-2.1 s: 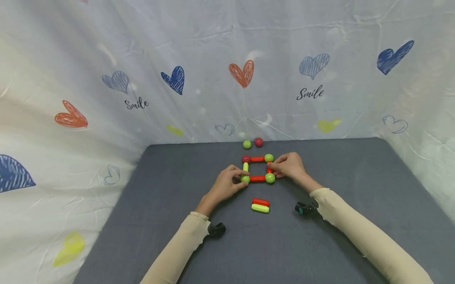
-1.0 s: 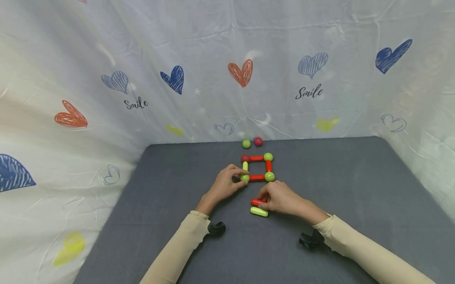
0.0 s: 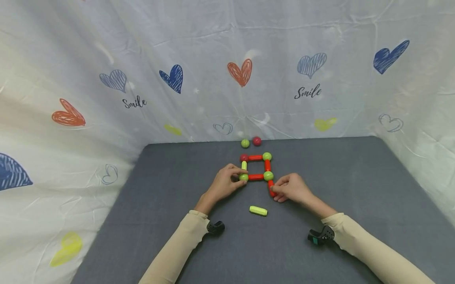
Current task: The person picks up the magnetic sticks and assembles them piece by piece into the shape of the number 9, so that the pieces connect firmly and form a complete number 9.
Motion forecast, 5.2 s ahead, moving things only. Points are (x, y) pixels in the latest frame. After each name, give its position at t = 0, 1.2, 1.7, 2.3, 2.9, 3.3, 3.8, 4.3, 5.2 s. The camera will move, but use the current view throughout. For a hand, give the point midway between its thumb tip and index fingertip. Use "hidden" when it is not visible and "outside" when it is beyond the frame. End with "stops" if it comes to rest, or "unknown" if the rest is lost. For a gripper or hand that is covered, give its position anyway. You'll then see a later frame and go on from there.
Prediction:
red magnetic stick: (272, 189) (271, 187) (271, 187) (271, 187) (272, 187) (271, 186) (269, 181) stops
green magnetic ball: (245, 144) (245, 144) (245, 144) (246, 143) (231, 149) (227, 160) (242, 175) (266, 192) (270, 188)
left hand: (246, 178) (242, 168) (236, 149) (245, 143) (231, 149) (226, 160) (242, 177) (265, 193) (268, 191)
right hand: (271, 191) (270, 187) (271, 187) (270, 187) (270, 187) (269, 185) (267, 180) stops

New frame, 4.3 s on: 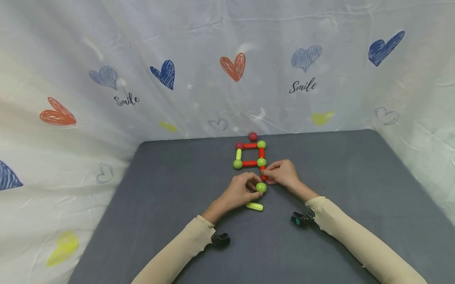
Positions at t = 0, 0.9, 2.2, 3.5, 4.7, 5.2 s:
yellow-green magnetic stick: (255, 206) (255, 206) (255, 206) (252, 186) (256, 186) (256, 186)
left hand: (261, 189) (264, 186) (256, 192) (251, 187) (224, 154) (238, 138)
right hand: (262, 173) (262, 173) (263, 185) unknown

